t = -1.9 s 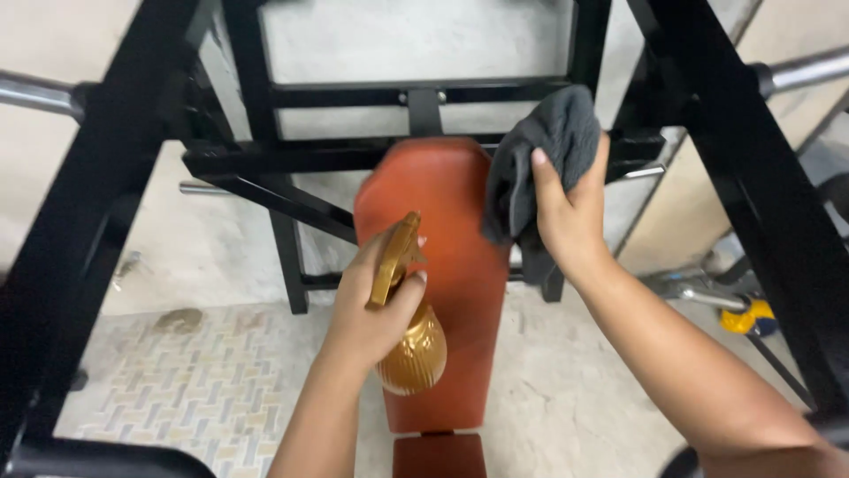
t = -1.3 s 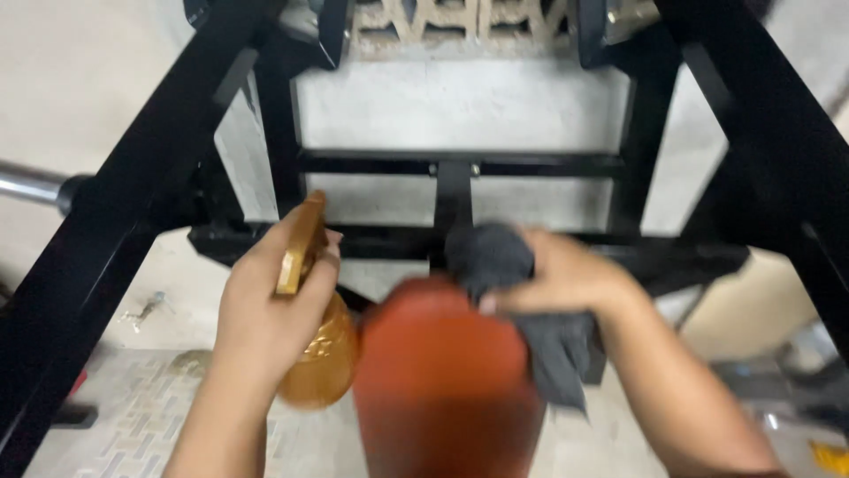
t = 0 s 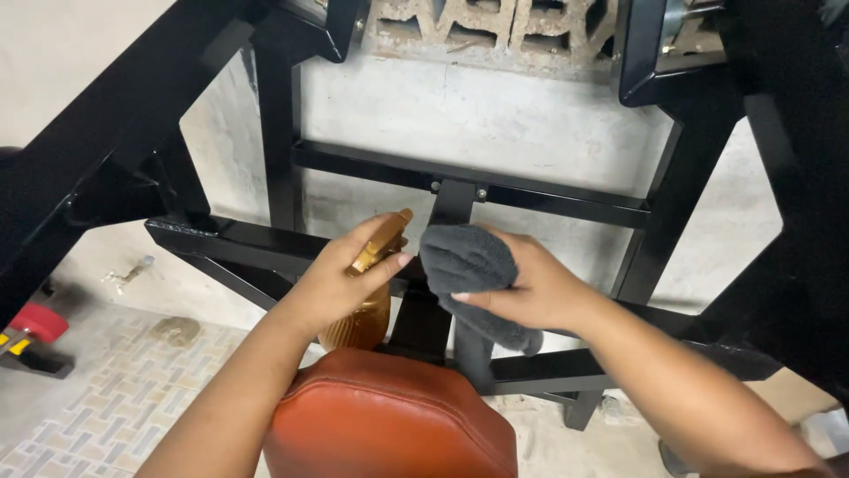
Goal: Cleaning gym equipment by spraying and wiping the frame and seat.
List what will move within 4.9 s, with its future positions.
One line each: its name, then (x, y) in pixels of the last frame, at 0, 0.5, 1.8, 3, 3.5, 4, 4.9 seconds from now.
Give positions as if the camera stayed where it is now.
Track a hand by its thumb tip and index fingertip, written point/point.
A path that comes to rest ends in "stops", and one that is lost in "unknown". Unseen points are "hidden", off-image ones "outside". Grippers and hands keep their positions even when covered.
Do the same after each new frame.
gold spray bottle: (363, 305) (361, 279) (411, 211) (322, 244) (343, 239) (342, 251) (355, 253)
dark gray cloth: (471, 279) (494, 213) (560, 198) (391, 170) (308, 164) (357, 174) (340, 169)
left hand: (405, 261)/(398, 220) (401, 221)/(389, 191) (482, 187)/(465, 190) (349, 179)/(312, 180) (342, 186)/(318, 176) (349, 200)/(324, 207) (364, 214)/(335, 217)
right hand: (459, 299)/(444, 247) (499, 186)/(477, 159) (561, 203)/(569, 180) (395, 183)/(392, 162) (318, 181)/(304, 154) (377, 188)/(346, 173) (360, 186)/(331, 161)

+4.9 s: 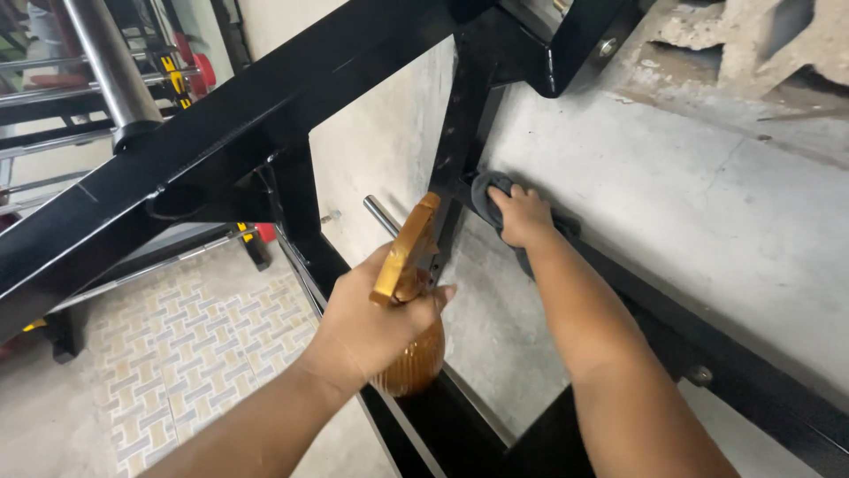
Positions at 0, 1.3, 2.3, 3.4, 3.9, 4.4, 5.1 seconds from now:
gold spray bottle: (411, 339) (501, 329) (465, 298) (462, 301) (483, 322) (482, 330) (446, 321)
dark gray cloth: (496, 202) outside (571, 364) (587, 266) (764, 405) outside (621, 276)
left hand: (450, 295)/(419, 273) (548, 298)/(529, 281) (511, 258)/(492, 235) (512, 267)/(487, 248) (543, 296)/(521, 281) (540, 295)/(507, 287) (495, 279)/(471, 270)
right hand: (509, 231)/(491, 188) outside (532, 399)/(529, 367) (595, 279)/(596, 245) (798, 442)/(765, 391) outside (623, 279)/(625, 242)

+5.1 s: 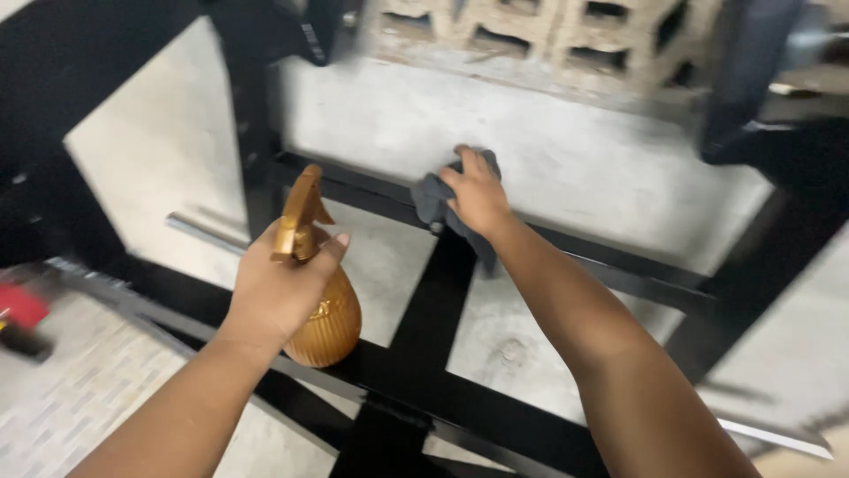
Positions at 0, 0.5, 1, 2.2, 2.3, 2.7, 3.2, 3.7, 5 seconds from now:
gold spray bottle: (321, 295) (304, 288) (324, 263) (346, 266) (351, 264) (361, 248) (328, 270) (355, 292) (215, 334)
dark gray cloth: (448, 202) (407, 198) (373, 164) (491, 176) (497, 200) (426, 264) (471, 257) (486, 240) (396, 241)
left hand: (346, 241)/(324, 244) (321, 228)/(285, 233) (336, 215)/(306, 221) (374, 216)/(347, 211) (379, 211)/(353, 205) (396, 203)/(379, 196) (361, 223)/(342, 199) (382, 248)/(369, 233) (234, 278)/(210, 265)
right hand: (450, 204)/(440, 175) (400, 241)/(374, 222) (330, 171)/(333, 168) (488, 172)/(493, 153) (481, 189)/(490, 176) (435, 287)/(436, 258) (456, 283)/(454, 258) (482, 227)/(510, 207) (370, 207)/(375, 201)

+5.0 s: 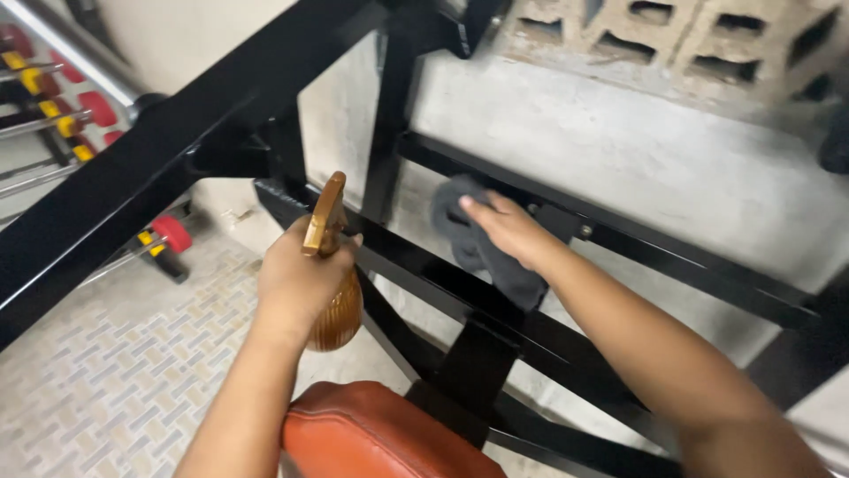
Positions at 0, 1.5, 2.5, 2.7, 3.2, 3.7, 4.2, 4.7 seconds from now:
gold spray bottle: (334, 285) (391, 291) (420, 312) (417, 316) (421, 316) (377, 278) (339, 291) (336, 311)
dark gray cloth: (478, 236) (430, 292) (544, 333) (600, 367) (579, 339) (466, 269) (443, 335) (441, 366)
left hand: (356, 243)/(336, 230) (432, 280)/(431, 244) (461, 308)/(454, 277) (460, 318)/(449, 284) (459, 307)/(458, 279) (409, 255)/(388, 233) (358, 264)/(336, 249) (359, 286)/(339, 265)
right hand: (462, 203)/(463, 199) (442, 310)/(410, 269) (545, 386)/(561, 346) (604, 423)/(608, 379) (568, 379)/(586, 342) (462, 298)/(457, 256) (467, 379)/(438, 346) (484, 332)/(444, 329)

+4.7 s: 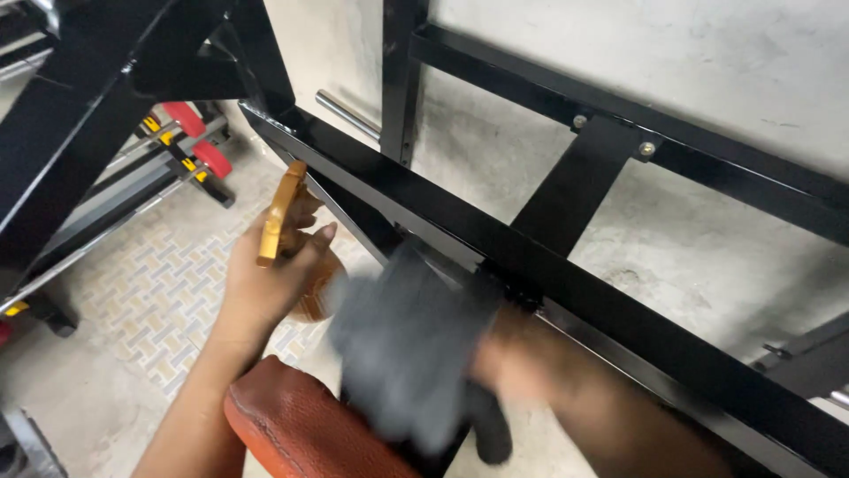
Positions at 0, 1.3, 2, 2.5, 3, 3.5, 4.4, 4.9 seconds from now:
gold spray bottle: (304, 263) (285, 290) (137, 343) (168, 424) outside outside outside outside
dark gray cloth: (411, 348) (452, 236) (390, 193) (657, 332) (667, 338) (823, 473) outside outside
left hand: (330, 233)/(308, 206) (311, 265)/(297, 234) (155, 323)/(158, 280) (185, 397)/(202, 355) outside outside outside outside
right hand: (472, 307)/(423, 297) (448, 286)/(431, 241) (426, 241)/(381, 208) (646, 391)/(657, 331) (657, 400)/(656, 342) outside outside outside

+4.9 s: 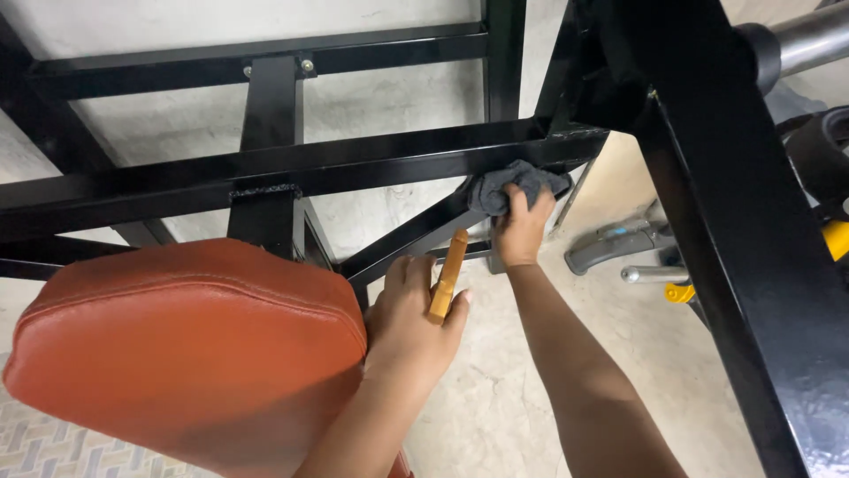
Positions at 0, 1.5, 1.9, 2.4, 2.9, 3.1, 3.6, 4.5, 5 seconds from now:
gold spray bottle: (443, 303) (437, 280) (436, 287) (452, 321) outside outside outside outside outside
dark gray cloth: (511, 189) (372, 232) (396, 216) (476, 182) (299, 398) outside outside outside outside
left hand: (464, 295)/(433, 263) (444, 277)/(411, 235) (434, 287)/(412, 253) (478, 327)/(460, 276) outside outside outside outside outside
right hand: (505, 214)/(507, 186) (368, 250)/(353, 235) (399, 241)/(387, 234) (492, 210)/(479, 183) (317, 384)/(346, 294) outside/(129, 462) outside outside/(4, 367) outside

